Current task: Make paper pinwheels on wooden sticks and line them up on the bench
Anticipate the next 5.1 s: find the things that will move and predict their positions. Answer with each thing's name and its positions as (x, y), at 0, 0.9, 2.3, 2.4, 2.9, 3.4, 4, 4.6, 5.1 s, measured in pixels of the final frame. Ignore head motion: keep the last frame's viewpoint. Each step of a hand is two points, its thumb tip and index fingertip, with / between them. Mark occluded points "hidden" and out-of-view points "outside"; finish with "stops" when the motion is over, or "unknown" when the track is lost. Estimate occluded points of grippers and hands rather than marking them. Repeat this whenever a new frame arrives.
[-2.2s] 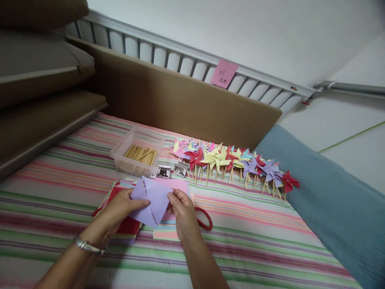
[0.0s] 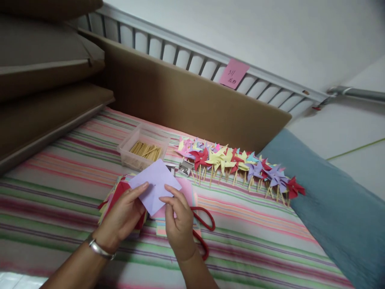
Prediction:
purple paper pinwheel: (155, 185) (149, 190) (146, 193) (145, 191) (153, 193) (157, 193) (160, 215) (165, 197) (144, 189)
left hand: (151, 184)/(153, 176) (151, 188)/(150, 177) (147, 191)/(150, 189) (146, 191)/(149, 190) (154, 197)/(155, 198) (160, 198)/(159, 201) (160, 216)/(162, 215) (169, 200)/(167, 197) (148, 190)/(145, 190)
right hand: (171, 205)/(159, 199) (173, 192)/(170, 188) (158, 211)/(147, 210) (154, 211)/(146, 210) (156, 205)/(156, 208) (159, 201)/(160, 206) (160, 218)/(159, 199) (164, 198)/(168, 189) (166, 202)/(162, 192)

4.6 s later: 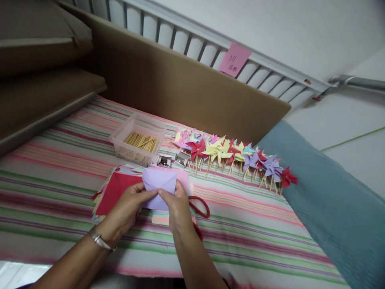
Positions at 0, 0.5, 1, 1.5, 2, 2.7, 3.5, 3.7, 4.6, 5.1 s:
purple paper pinwheel: (159, 188) (137, 180) (142, 184) (149, 190) (151, 193) (163, 202) (146, 184) (137, 182) (147, 190) (148, 191)
left hand: (162, 191)/(161, 188) (141, 181)/(138, 181) (144, 187)/(143, 186) (152, 192)/(152, 193) (149, 199)/(149, 197) (160, 201)/(159, 192) (146, 183)/(146, 182) (138, 180)/(139, 177) (151, 193)/(151, 193) (151, 195)/(149, 195)
right hand: (158, 189)/(162, 180) (160, 192)/(155, 183) (148, 199)/(145, 200) (153, 195)/(152, 198) (159, 194)/(162, 181) (162, 201)/(162, 182) (164, 187)/(167, 174) (155, 196)/(146, 190) (153, 195)/(152, 199) (153, 196)/(152, 198)

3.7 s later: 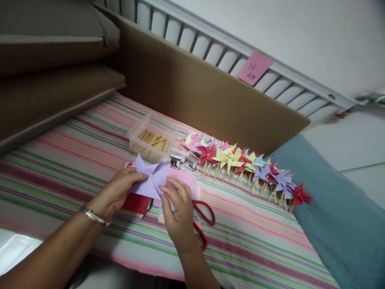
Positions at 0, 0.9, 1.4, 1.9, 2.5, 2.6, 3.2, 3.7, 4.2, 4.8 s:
purple paper pinwheel: (151, 178) (159, 187) (160, 189) (164, 206) (170, 191) (170, 191) (151, 182) (150, 182) (158, 189) (160, 192)
left hand: (152, 177)/(152, 174) (163, 191)/(162, 191) (163, 193)/(160, 193) (165, 206)/(162, 207) (173, 191)/(172, 188) (173, 191)/(172, 189) (153, 180)/(153, 176) (154, 181)/(154, 176) (163, 189)/(161, 187) (167, 191)/(165, 190)
right hand: (167, 195)/(160, 187) (164, 193)/(162, 196) (163, 194)/(163, 196) (167, 206)/(163, 187) (172, 190)/(176, 178) (171, 190)/(175, 177) (164, 195)/(167, 178) (160, 198)/(154, 197) (163, 193)/(160, 196) (165, 193)/(165, 197)

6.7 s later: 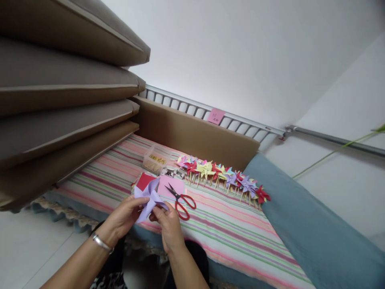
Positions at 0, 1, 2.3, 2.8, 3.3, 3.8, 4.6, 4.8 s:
purple paper pinwheel: (150, 199) (163, 210) (152, 157) (140, 156) (140, 157) (142, 158) stops
left hand: (151, 198)/(152, 198) (156, 215)/(159, 218) (153, 155)/(152, 155) (142, 156)/(141, 156) (141, 158)/(141, 156) (144, 159)/(143, 157) stops
right hand: (154, 206)/(153, 202) (165, 209)/(164, 206) (170, 172)/(172, 172) (169, 172)/(171, 171) (168, 172)/(170, 171) (169, 178)/(168, 180) (165, 183)/(164, 184) (165, 184)/(163, 185)

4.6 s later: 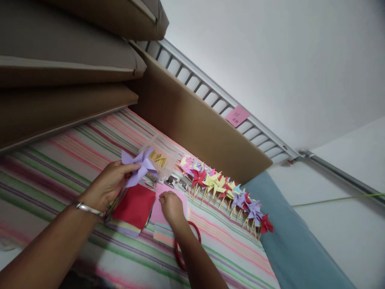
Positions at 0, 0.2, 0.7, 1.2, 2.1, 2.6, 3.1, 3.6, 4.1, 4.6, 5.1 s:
purple paper pinwheel: (141, 165) (140, 166) (141, 166) (142, 166) (142, 167) (142, 167) (147, 173) (168, 190) (180, 200) (176, 201) (177, 202)
small metal pin: hidden hidden hidden hidden hidden hidden hidden (187, 200) (181, 202) (176, 202) (177, 203)
left hand: (143, 168)/(144, 164) (142, 167)/(143, 164) (143, 168)/(144, 165) (143, 168)/(145, 166) (145, 169)/(145, 167) (145, 169)/(144, 168) (151, 174)/(150, 172) (173, 190)/(170, 187) (186, 199)/(183, 195) (182, 200)/(180, 197) (183, 200)/(181, 196)
right hand: (162, 198)/(160, 198) (163, 199)/(159, 198) (161, 198)/(161, 199) (158, 197)/(161, 197) (166, 198)/(162, 199) (162, 202)/(161, 203) (166, 196)/(162, 197) (190, 200)/(188, 201) (183, 204)/(181, 205) (178, 204)/(176, 204) (180, 205)/(177, 205)

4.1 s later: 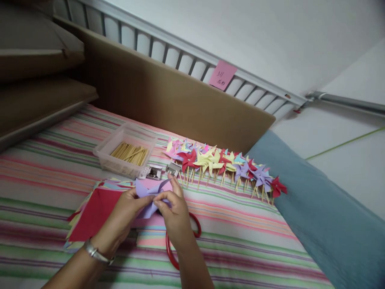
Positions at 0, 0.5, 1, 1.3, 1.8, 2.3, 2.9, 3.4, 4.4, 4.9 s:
purple paper pinwheel: (153, 197) (146, 200) (148, 201) (147, 201) (147, 203) (149, 203) (150, 204) (150, 205) (142, 195) (128, 185)
left hand: (159, 194)/(158, 189) (151, 198)/(152, 194) (152, 197)/(153, 192) (152, 198)/(153, 193) (153, 200)/(153, 196) (154, 202)/(155, 196) (155, 204)/(155, 198) (154, 204)/(154, 200) (147, 195)/(143, 192) (131, 185)/(130, 179)
right hand: (157, 201)/(154, 203) (153, 203)/(149, 203) (154, 203)/(150, 204) (153, 203)/(149, 205) (151, 203)/(152, 205) (153, 203)/(155, 205) (153, 205)/(156, 206) (152, 205)/(156, 206) (159, 209)/(151, 201) unknown

